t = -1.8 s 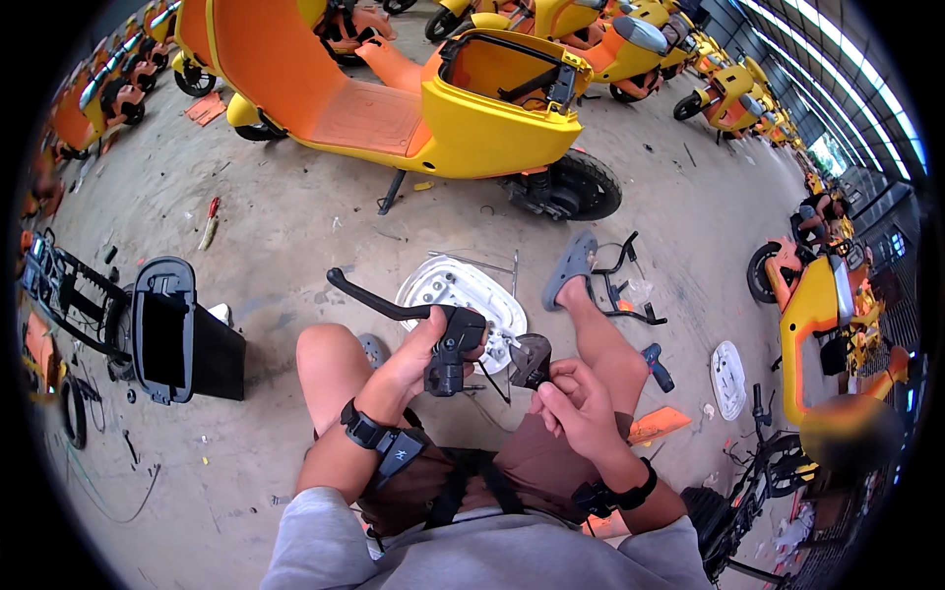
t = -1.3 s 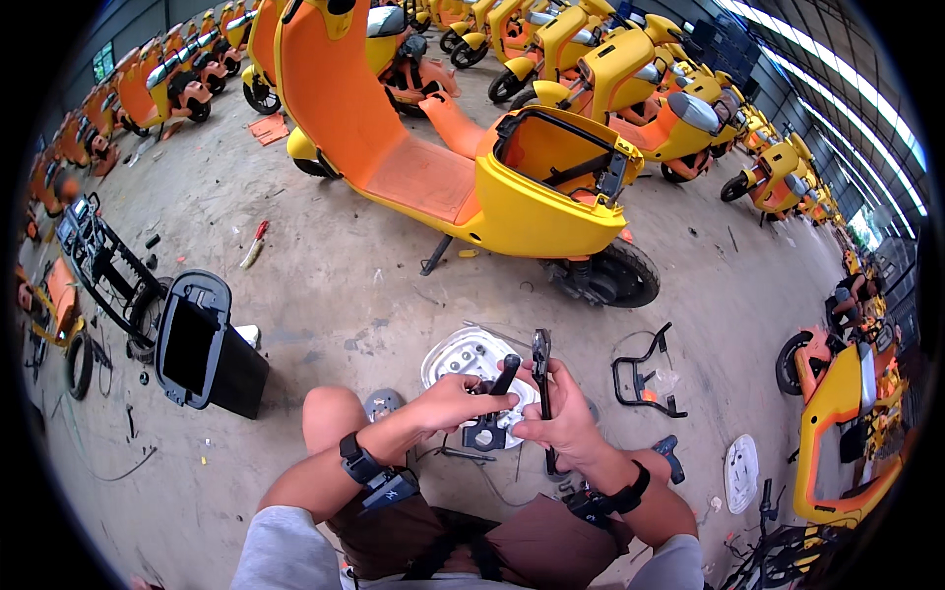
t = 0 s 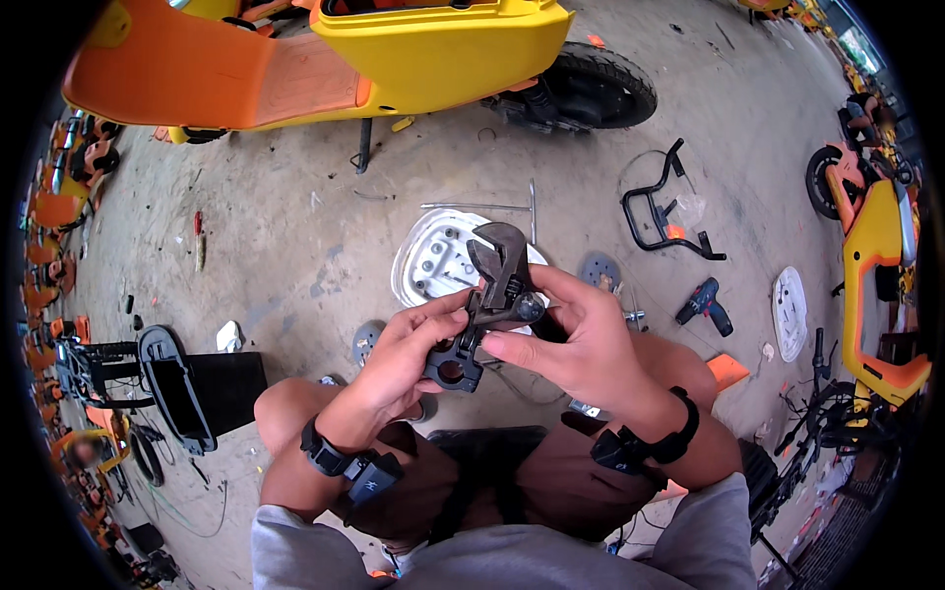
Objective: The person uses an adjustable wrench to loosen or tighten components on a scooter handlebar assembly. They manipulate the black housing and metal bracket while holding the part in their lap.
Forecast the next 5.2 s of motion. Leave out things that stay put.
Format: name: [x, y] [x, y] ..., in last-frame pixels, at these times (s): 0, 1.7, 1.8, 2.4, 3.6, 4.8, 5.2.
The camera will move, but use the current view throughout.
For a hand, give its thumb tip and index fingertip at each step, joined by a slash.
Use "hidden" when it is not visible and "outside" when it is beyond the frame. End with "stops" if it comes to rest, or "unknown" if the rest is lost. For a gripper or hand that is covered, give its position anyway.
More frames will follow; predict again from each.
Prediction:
black brake lever assembly: [467, 342] [422, 293] [421, 292] [423, 317] [459, 333] [430, 314] [422, 332]
adjustable wrench: [514, 286] [516, 330] [517, 330] [500, 324] [513, 293] [497, 312] [488, 339]
left hand: [460, 312]/[474, 295] [420, 285]/[446, 308] [420, 286]/[446, 310] [424, 289]/[448, 294] [444, 304]/[475, 313] [409, 317]/[439, 324] [406, 334]/[422, 318]
right hand: [488, 346]/[492, 279] [499, 355]/[502, 284] [499, 355]/[501, 285] [497, 332]/[498, 295] [467, 319]/[485, 280] [473, 334]/[482, 296] [483, 360]/[479, 312]

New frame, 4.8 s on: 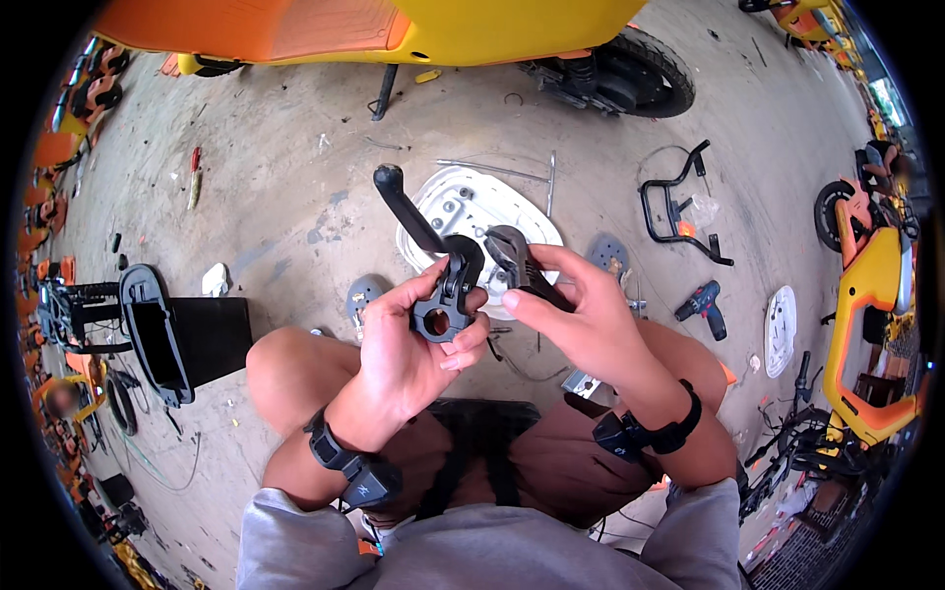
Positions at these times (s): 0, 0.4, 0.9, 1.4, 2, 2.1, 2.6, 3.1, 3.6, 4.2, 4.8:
black brake lever assembly: [458, 273] [442, 292] [441, 285] [442, 285] [421, 283] stops
adjustable wrench: [532, 280] [517, 308] [517, 309] [516, 309] [494, 305] [498, 307] [489, 309] stops
left hand: [433, 274]/[468, 285] [425, 292]/[443, 277] [424, 285]/[440, 269] [425, 284]/[442, 268] [405, 276]/[414, 265] [408, 274]/[416, 263] [404, 275]/[412, 261] [403, 274]/[412, 266] [407, 277]/[416, 267] stops
right hand: [506, 300]/[513, 260] [511, 330]/[511, 277] [509, 334]/[512, 277] [516, 315]/[513, 281] [496, 315]/[494, 280] [500, 314]/[497, 279] [496, 316]/[484, 283] [491, 322]/[488, 301] [488, 320]/[495, 295] stops

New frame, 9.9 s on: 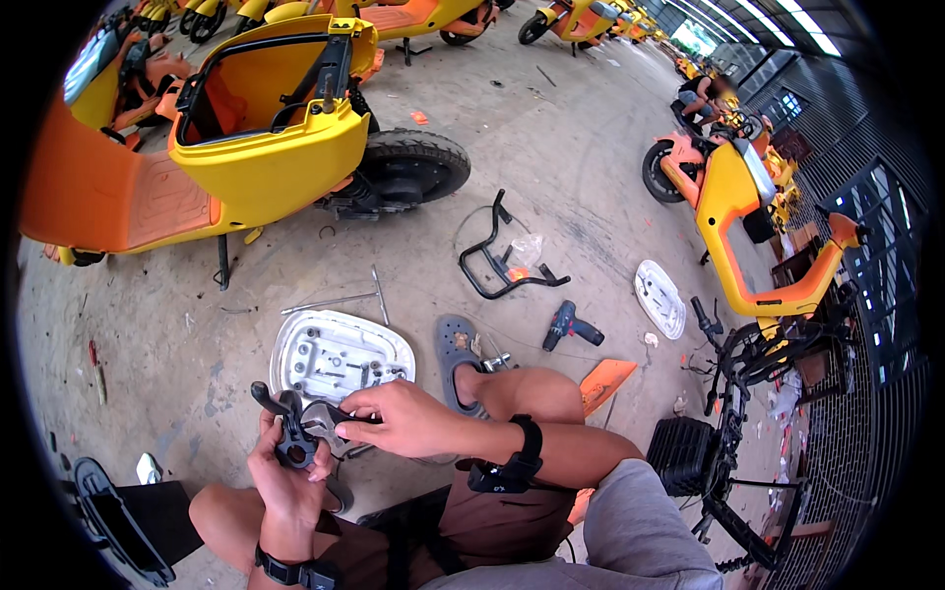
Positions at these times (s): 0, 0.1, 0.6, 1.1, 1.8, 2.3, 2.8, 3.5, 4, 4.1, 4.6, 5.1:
right hand: [345, 433]/[346, 415] [344, 433]/[346, 416] [346, 431]/[343, 415] [343, 428]/[346, 424] [340, 428]/[345, 419] [337, 428]/[345, 432] [348, 456]/[321, 393] [348, 453]/[318, 390] [348, 453]/[318, 387] [348, 453]/[317, 387] [348, 451]/[327, 397] [353, 450]/[341, 396]

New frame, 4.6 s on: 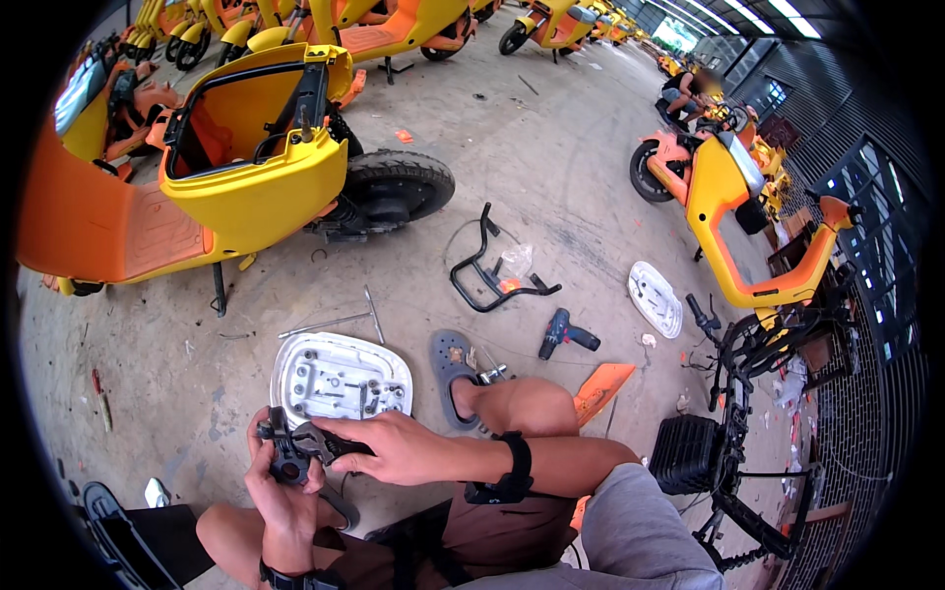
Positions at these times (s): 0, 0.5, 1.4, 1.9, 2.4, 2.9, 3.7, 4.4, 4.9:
black brake lever assembly: [282, 444] [293, 444] [290, 447] [294, 446] [305, 447] [304, 457] [277, 448] stops
adjustable wrench: [337, 445] [345, 442] [345, 444] [345, 443] [355, 433] [351, 444] [330, 444] stops
left hand: [266, 441]/[264, 412] [274, 438]/[272, 408] [268, 446]/[262, 404] [279, 447]/[267, 405] [286, 448]/[274, 399] [283, 449]/[277, 401] [258, 437]/[257, 409] stops
right hand: [340, 468]/[317, 417] [344, 468]/[331, 416] [343, 466]/[332, 425] [344, 453]/[343, 440] [351, 430]/[352, 429] [351, 466]/[337, 427] [328, 445]/[327, 436] [329, 468]/[302, 415] [338, 472]/[314, 425]

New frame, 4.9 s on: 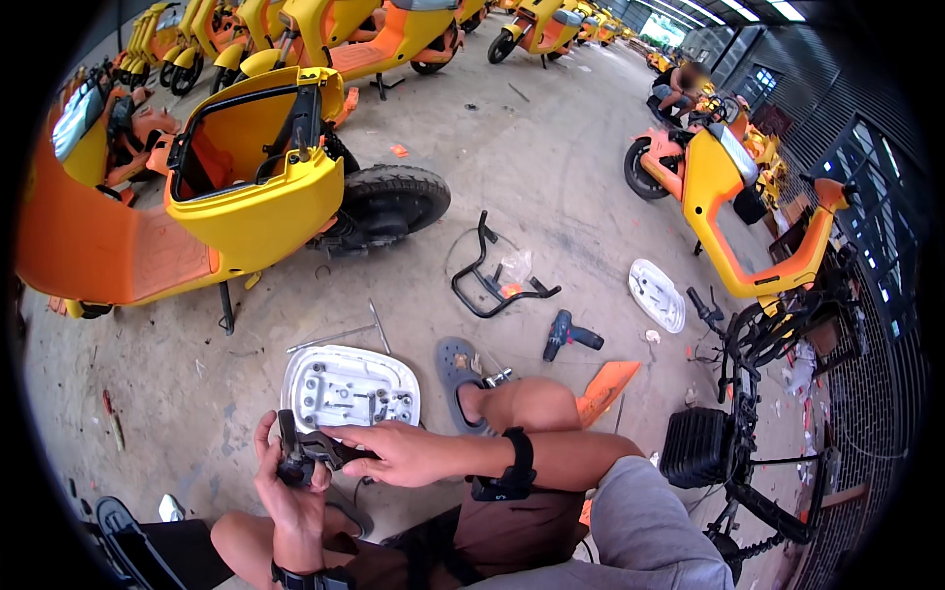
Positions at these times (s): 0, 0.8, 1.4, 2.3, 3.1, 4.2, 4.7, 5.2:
black brake lever assembly: [291, 450] [308, 447] [309, 447] [309, 451] [307, 454] [316, 448] [318, 444] [308, 451]
adjustable wrench: [341, 453] [363, 432] [363, 445] stops
left hand: [272, 439]/[271, 417] [287, 439]/[296, 419] [290, 444]/[297, 418] [290, 447]/[295, 416] [290, 448]/[293, 414] [299, 445]/[303, 428] [299, 440]/[303, 424] [289, 444]/[291, 416]
right hand: [349, 473]/[325, 430] [361, 428]/[349, 426] [366, 469]/[333, 426] [364, 467]/[337, 416] [368, 470]/[341, 421] [374, 459]/[344, 417] [370, 459]/[343, 418] [359, 466]/[341, 424]

